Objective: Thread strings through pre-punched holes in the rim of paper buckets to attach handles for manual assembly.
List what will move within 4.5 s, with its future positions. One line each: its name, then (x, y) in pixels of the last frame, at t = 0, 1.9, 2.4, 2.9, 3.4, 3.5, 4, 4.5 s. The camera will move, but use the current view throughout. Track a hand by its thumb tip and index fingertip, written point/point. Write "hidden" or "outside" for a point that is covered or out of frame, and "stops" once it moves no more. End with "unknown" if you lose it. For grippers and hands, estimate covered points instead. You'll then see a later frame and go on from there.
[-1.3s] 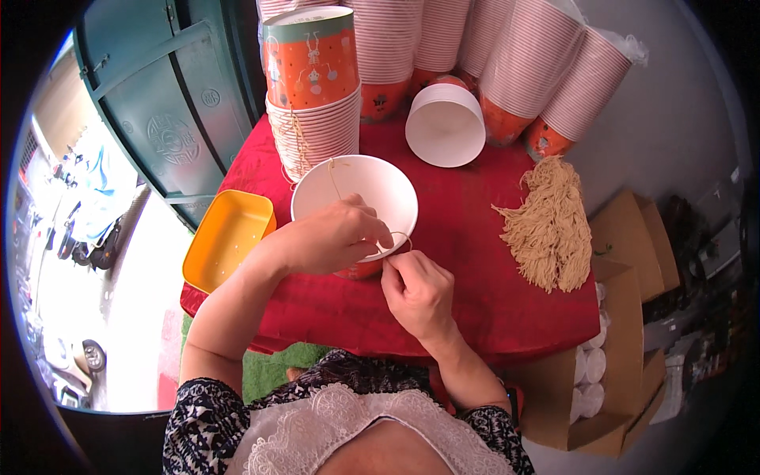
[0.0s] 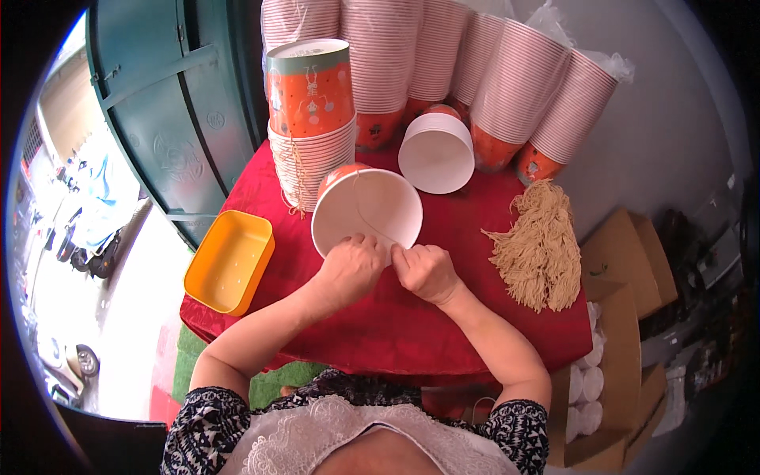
tan handle string: (368, 223) (342, 236) (368, 279) (342, 305) (344, 302) (344, 302) (350, 295) (353, 294)
left hand: (371, 264)/(369, 258) (385, 258)/(382, 264) (385, 271)/(385, 267) (381, 268)/(380, 263) (381, 264)/(381, 262) (382, 264)/(381, 260) (382, 258)/(382, 257) (383, 263)/(381, 265)
right hand: (403, 257)/(402, 250) (407, 264)/(393, 251) (360, 317)/(344, 301) (402, 254)/(399, 246) (394, 257)/(394, 248) (394, 257)/(396, 249) (392, 261)/(396, 255) (393, 266)/(394, 261)

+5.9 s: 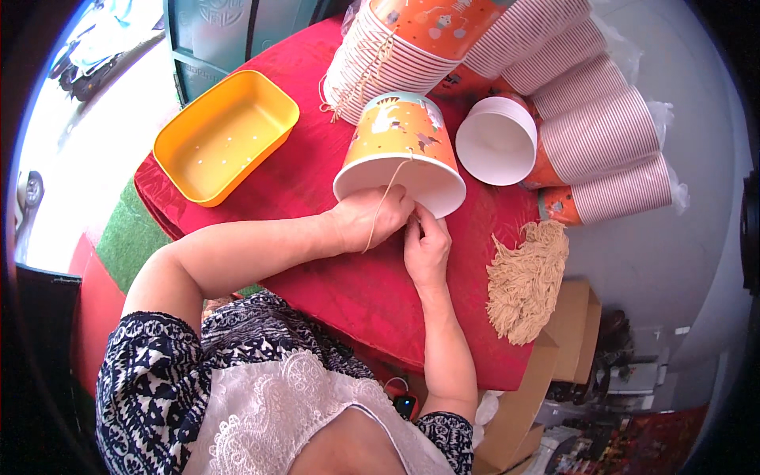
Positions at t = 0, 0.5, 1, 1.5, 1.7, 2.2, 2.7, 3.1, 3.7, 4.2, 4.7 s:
tan handle string: (368, 243) (363, 244) (359, 242) (358, 233) (359, 232) (363, 228) (364, 228) (368, 231) (365, 228) (395, 215) (411, 209)
left hand: (392, 218)/(397, 207) (397, 220)/(398, 208) (393, 220)/(397, 207) (392, 211)/(391, 207) (391, 206)/(389, 204) (390, 202)/(383, 200) (409, 215)/(395, 220) (406, 212)/(394, 211) (399, 208)/(387, 209) (399, 210)/(391, 211) (393, 213)/(395, 211)
right hand: (415, 217)/(414, 201) (414, 216)/(412, 200) (412, 217)/(409, 210) (402, 225)/(405, 220) (401, 228)/(402, 225) (406, 234)/(405, 230) (404, 234)/(405, 229) (407, 232)/(405, 228) (381, 247)/(387, 234) (394, 243)/(403, 234) (419, 232)/(423, 231)

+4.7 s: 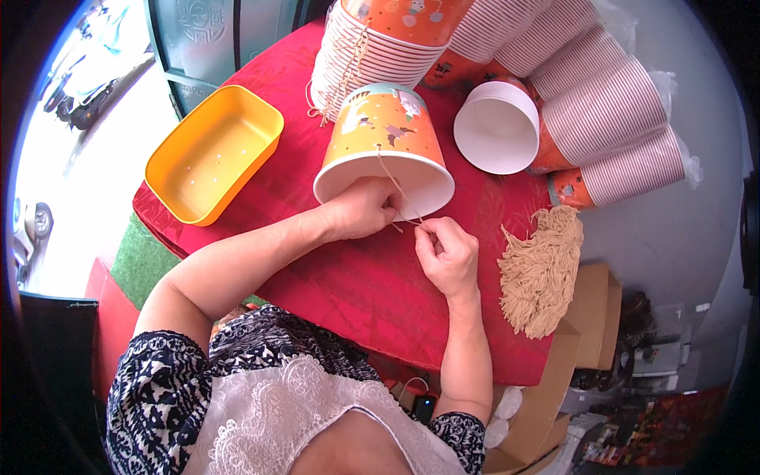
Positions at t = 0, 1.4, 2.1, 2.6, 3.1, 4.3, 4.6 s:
tan handle string: (411, 208) (385, 231) stops
right hand: (420, 231)/(425, 230) (435, 238)/(431, 241) (404, 223)/(417, 212) (409, 222)/(409, 213) (402, 215)/(404, 213) stops

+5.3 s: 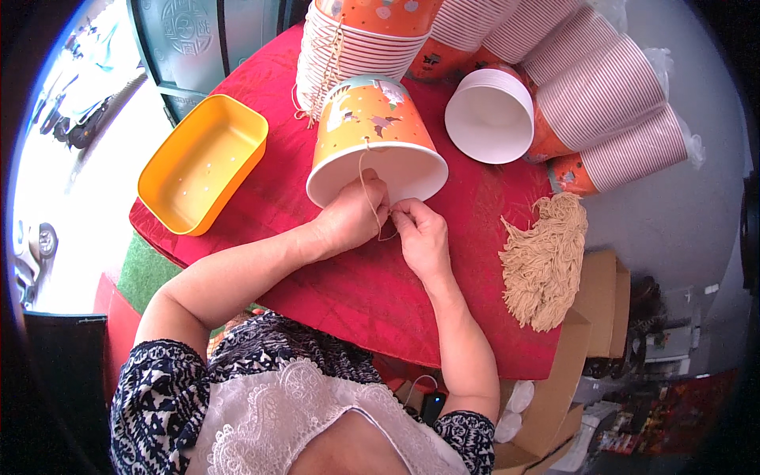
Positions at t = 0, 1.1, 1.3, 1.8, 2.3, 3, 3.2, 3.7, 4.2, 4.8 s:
orange Halloween paper bucket: (375, 142) (376, 142) (375, 142) (374, 142) (374, 141) (378, 151) (401, 142) (339, 154) (317, 137) (334, 150)
tan handle string: (379, 228) (378, 225) (378, 226) (380, 222) (379, 219) (376, 201) (392, 198) (377, 234) (375, 209) (358, 248)
left hand: (379, 208)/(378, 205) (375, 209)/(376, 207) (373, 209)/(374, 206) (373, 209)/(372, 205) (371, 207)/(371, 204) (378, 259)/(373, 255) (336, 274)/(327, 278) (246, 131)/(304, 126) (222, 129)/(277, 117) (228, 130)/(295, 125)
right hand: (396, 213)/(394, 209) (399, 214)/(399, 212) (399, 216)/(404, 217) (402, 215)/(406, 215) (405, 213)/(408, 215) (424, 197)/(423, 211) (448, 199)/(446, 211) (435, 200)/(433, 193) (416, 227)/(418, 224) (410, 209)/(419, 215)

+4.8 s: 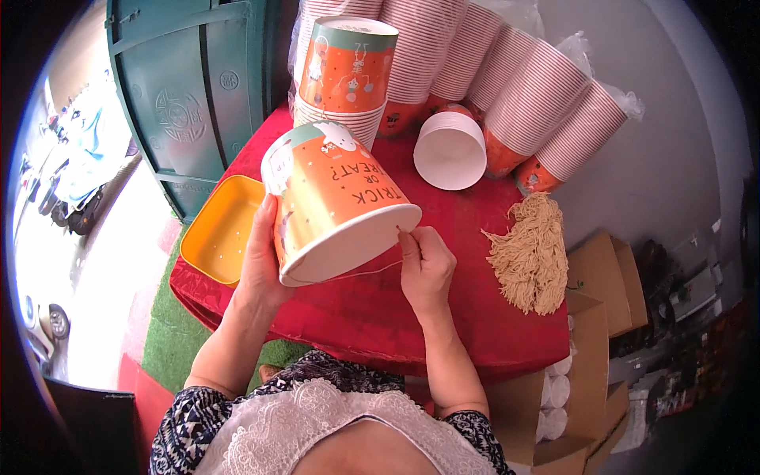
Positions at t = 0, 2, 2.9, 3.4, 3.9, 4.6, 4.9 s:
orange Halloween paper bucket: (338, 202) (231, 76) (319, 1) (353, 24) (354, 49) (355, 57) (354, 59)
left hand: (264, 197)/(307, 189) (203, 114)/(177, 77) (293, 1)/outside (348, 19)/outside (353, 49)/(328, 10) (352, 64)/(324, 20) (352, 67)/(320, 21)
right hand: (401, 234)/(409, 237) (411, 236)/(405, 237) (385, 250)/(384, 252) (383, 256)/(383, 258) stops

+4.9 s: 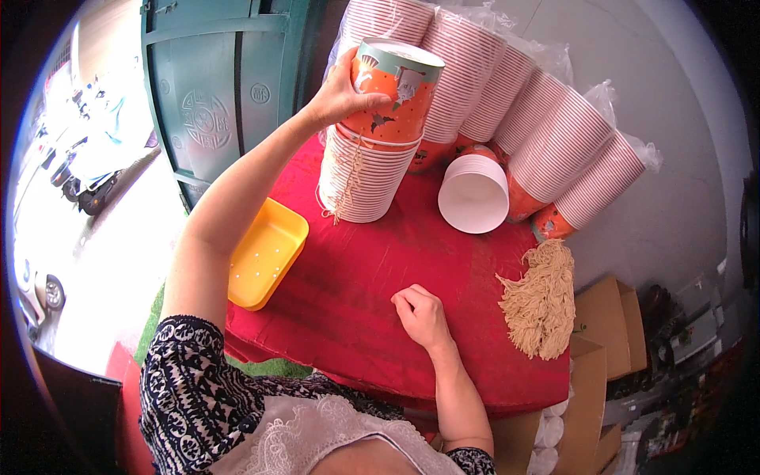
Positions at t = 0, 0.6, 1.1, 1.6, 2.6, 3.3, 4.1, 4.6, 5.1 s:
orange Halloween paper bucket: (473, 199) (473, 199) (473, 199) (473, 199) (482, 201) (467, 200) (469, 219) (450, 235) (425, 246)
left hand: (391, 104)/(361, 49) (390, 107)/(359, 50) (383, 35)/(377, 8) (446, 70)/(422, 67) (468, 183)/(458, 179) (432, 191)/(425, 192) (429, 236)/(434, 191) (410, 210)/(430, 180) (410, 249)/(424, 226)
right hand: (397, 297)/(398, 298) (395, 298)/(397, 299) (393, 300)/(395, 301) (388, 304)/(391, 306) (489, 239)/(496, 231) (491, 219)/(498, 222) (465, 258)/(460, 255) (419, 290)/(428, 271) (453, 255)/(438, 262)

